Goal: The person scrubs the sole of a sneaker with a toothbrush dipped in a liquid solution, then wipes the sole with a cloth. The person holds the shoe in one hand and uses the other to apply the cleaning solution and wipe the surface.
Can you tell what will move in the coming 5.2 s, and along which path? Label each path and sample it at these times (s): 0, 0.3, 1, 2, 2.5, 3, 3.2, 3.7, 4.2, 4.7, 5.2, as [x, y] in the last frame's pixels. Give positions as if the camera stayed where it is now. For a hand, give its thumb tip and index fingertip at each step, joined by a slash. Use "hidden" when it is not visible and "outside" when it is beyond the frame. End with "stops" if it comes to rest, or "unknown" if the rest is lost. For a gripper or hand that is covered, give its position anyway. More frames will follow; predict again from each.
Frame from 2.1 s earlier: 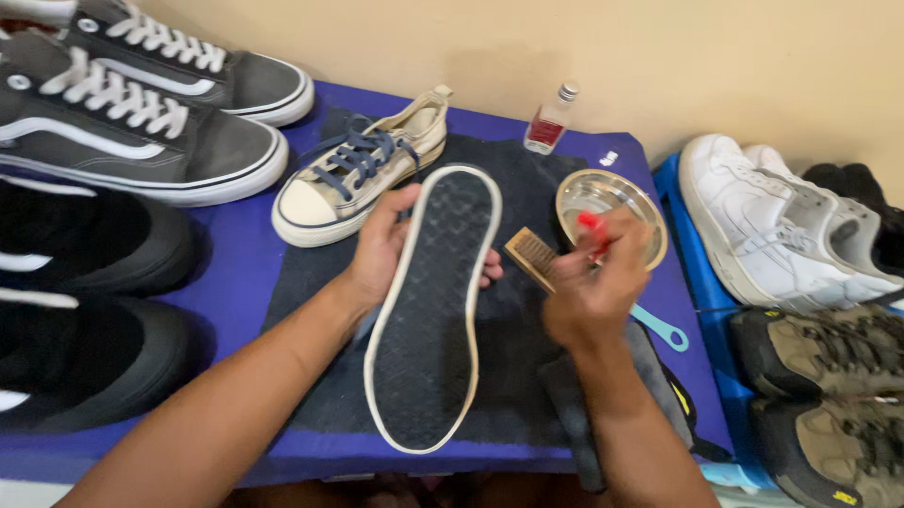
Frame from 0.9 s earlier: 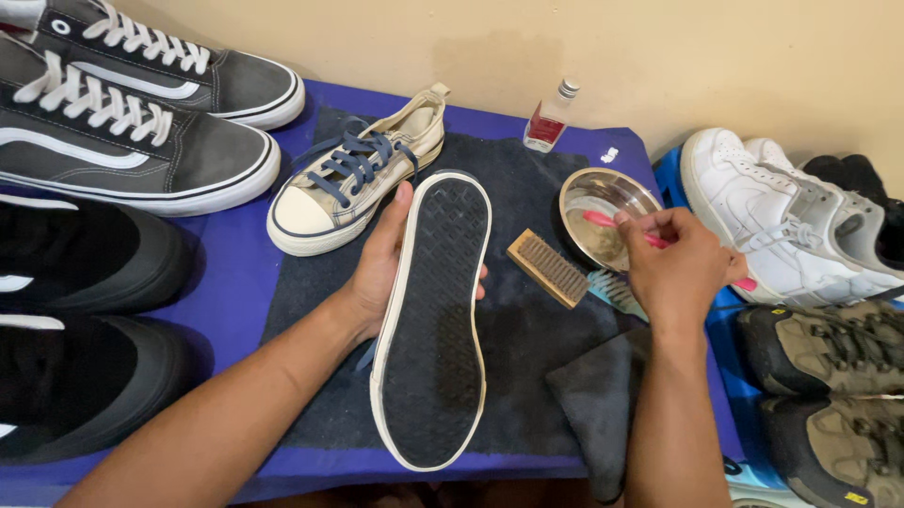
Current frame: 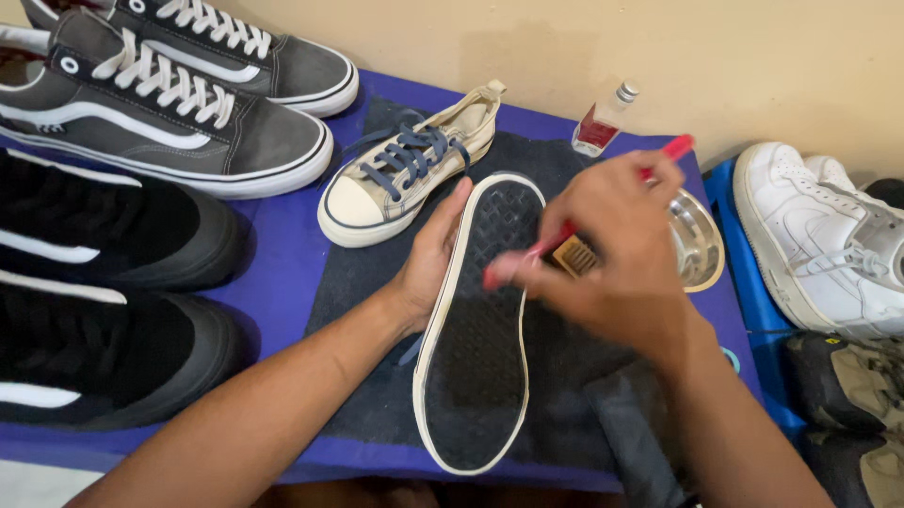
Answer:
cream canvas sneaker with black sole: [482, 323] [480, 329] [484, 326] [487, 343] [486, 361] [485, 364] [485, 360] [482, 363] [482, 366] stops
red toothbrush: [586, 216] [568, 243] [595, 236] [641, 208] [648, 198] [619, 181] [620, 185] [598, 208] [619, 221] [650, 219] [656, 244]
left hand: [470, 185]/[531, 211] [477, 191]/[518, 215] [480, 188]/[526, 212] [497, 201]/[541, 219] [514, 224]/[563, 234] [517, 225]/[563, 232] [517, 226]/[564, 233] [512, 224]/[552, 239] stops
right hand: [488, 274]/[547, 246] [475, 319]/[541, 284] [492, 295]/[548, 262] [531, 219]/[595, 221] [539, 244]/[601, 229] [530, 250]/[581, 220] [532, 248]/[583, 222] [521, 289]/[563, 248] [539, 274]/[587, 254] [566, 257]/[611, 241] [559, 309]/[633, 272]

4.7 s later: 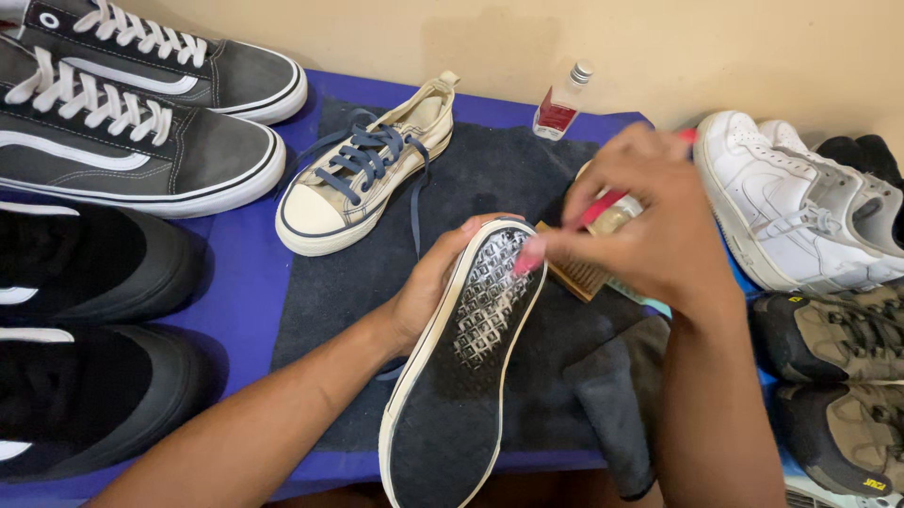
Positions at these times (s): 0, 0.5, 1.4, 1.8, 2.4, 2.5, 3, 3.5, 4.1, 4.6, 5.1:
red toothbrush: [605, 202] [611, 227] [589, 261] [608, 216] [592, 217] [589, 251] [604, 215] [581, 256] [598, 243] [618, 236] [605, 201]
right hand: [526, 247]/[568, 227] [523, 301]/[592, 256] [504, 331]/[588, 274] [516, 244]/[617, 202] [493, 251]/[590, 209] [504, 328]/[579, 271] [501, 241]/[599, 192] [500, 339]/[569, 263] [515, 313]/[583, 255] [532, 302]/[608, 242] [523, 262]/[574, 235]

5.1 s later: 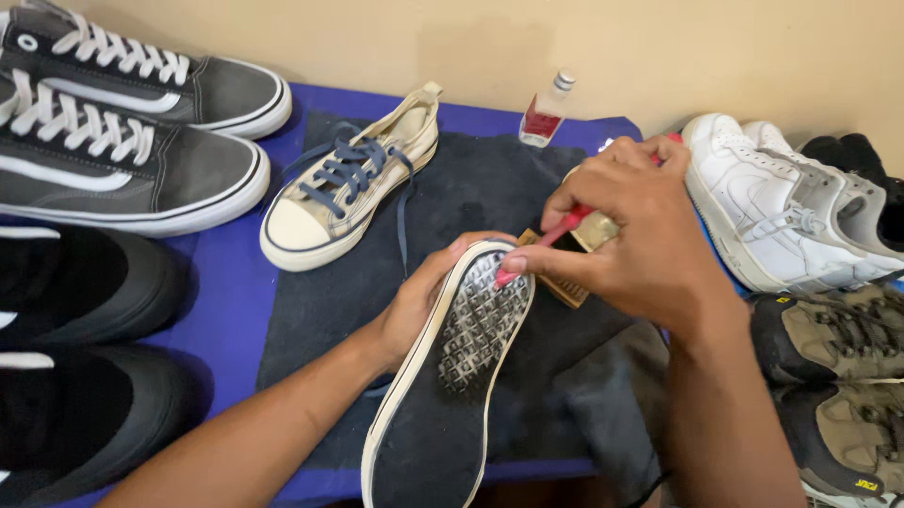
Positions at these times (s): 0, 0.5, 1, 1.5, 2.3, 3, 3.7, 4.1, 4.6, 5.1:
red toothbrush: [586, 210] [577, 216] [574, 269] [601, 236] [567, 277] [590, 285] [536, 331] [539, 350] [532, 359] [571, 299]
right hand: [507, 272]/[557, 244] [490, 288]/[546, 239] [482, 360]/[542, 314] [526, 322]/[571, 295] [495, 362]/[535, 329] [493, 360]/[541, 327] [446, 438]/[502, 386] [453, 452]/[519, 399] [456, 469]/[523, 417] [477, 382]/[527, 338]

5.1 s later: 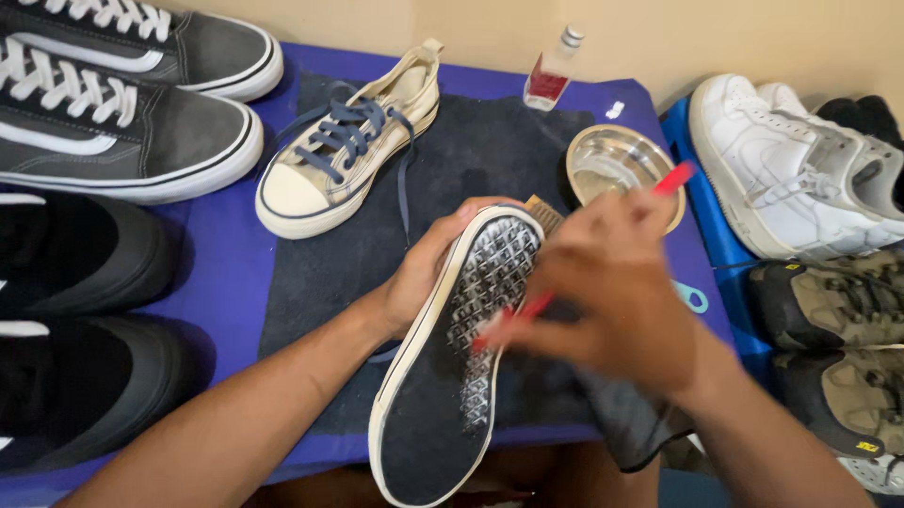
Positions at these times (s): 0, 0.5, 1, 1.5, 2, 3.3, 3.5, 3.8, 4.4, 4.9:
red toothbrush: [582, 262] [528, 306] [579, 254] [585, 249] [556, 270] [687, 191] [692, 184] [714, 189] [575, 291] [499, 341]
left hand: [470, 209]/[520, 210] [475, 208]/[523, 209] [478, 207]/[526, 212] [480, 209]/[525, 209] [479, 209]/[522, 209] [455, 208]/[505, 200] [459, 208]/[510, 200] [460, 207]/[505, 199] [474, 207]/[520, 211] [486, 202]/[516, 218]
right hand: [484, 349]/[535, 304] [447, 420]/[500, 368] [455, 340]/[520, 306] [457, 306]/[526, 280] [449, 332]/[505, 301] [612, 185]/[623, 201] [624, 178]/[636, 179] [625, 192]/[647, 193] [469, 364]/[501, 342] [395, 421]/[433, 408]

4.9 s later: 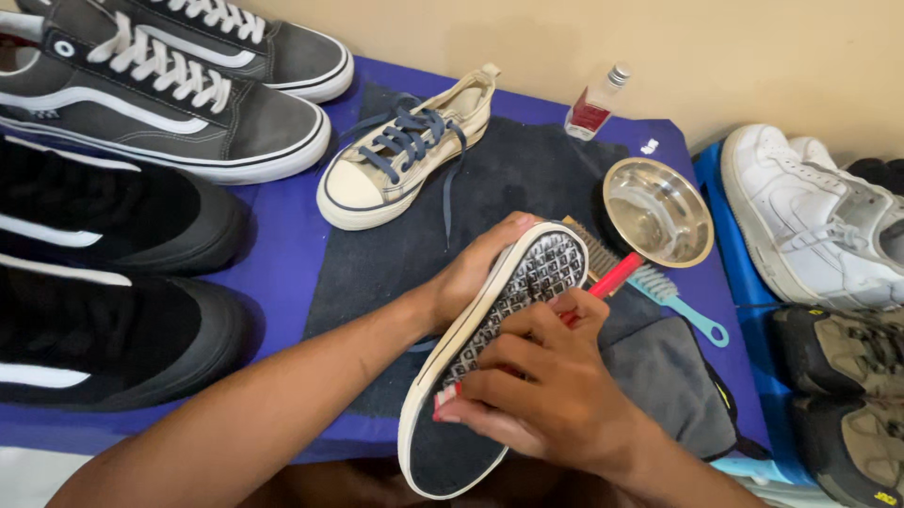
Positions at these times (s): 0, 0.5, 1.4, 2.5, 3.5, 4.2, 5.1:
cream canvas sneaker with black sole: [483, 357] [481, 355] [486, 353] [486, 352] [481, 350] [476, 347] [470, 344]
red toothbrush: [537, 340] [538, 338] [511, 354] [569, 331] [564, 304] [566, 293] [591, 280]
right hand: [433, 404]/[469, 395] [436, 402]/[471, 394] [419, 425]/[443, 408] [488, 420]/[529, 406] [470, 382]/[498, 369] [475, 357]/[480, 348] [495, 328]/[514, 317]

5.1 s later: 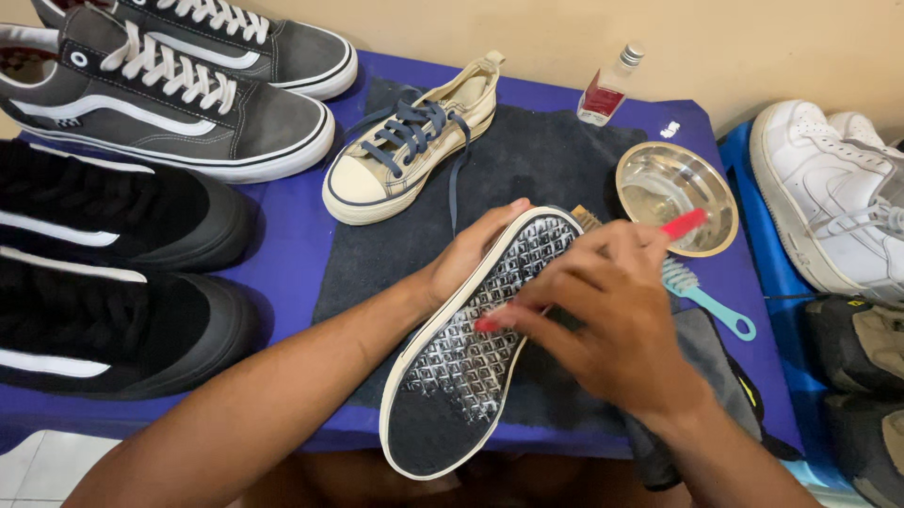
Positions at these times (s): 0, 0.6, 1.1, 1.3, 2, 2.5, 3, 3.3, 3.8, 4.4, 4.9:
cream canvas sneaker with black sole: [473, 339] [481, 336] [481, 337] [481, 337] [485, 303] [492, 301] stops
red toothbrush: [590, 272] [555, 309] [554, 353] [576, 359] [589, 337] [546, 337] [579, 303] [554, 314] [567, 298] [533, 322] [548, 307]
left hand: [528, 203]/[552, 239] [531, 200]/[559, 242] [532, 202]/[555, 242] [534, 202]/[554, 242] [490, 166]/[512, 194] [496, 162]/[534, 211] [497, 166]/[547, 212] [504, 168]/[549, 211] [504, 168]/[543, 228] [506, 170]/[555, 221] [508, 170]/[560, 215]
right hand: [491, 323]/[511, 311] [443, 371]/[474, 357] [465, 443]/[497, 419] [470, 434]/[493, 423] [493, 392]/[509, 385] [461, 408]/[481, 397] [473, 367]/[497, 359] [449, 376]/[475, 369] [443, 353]/[472, 336] [433, 399]/[468, 400] [449, 359]/[450, 358]

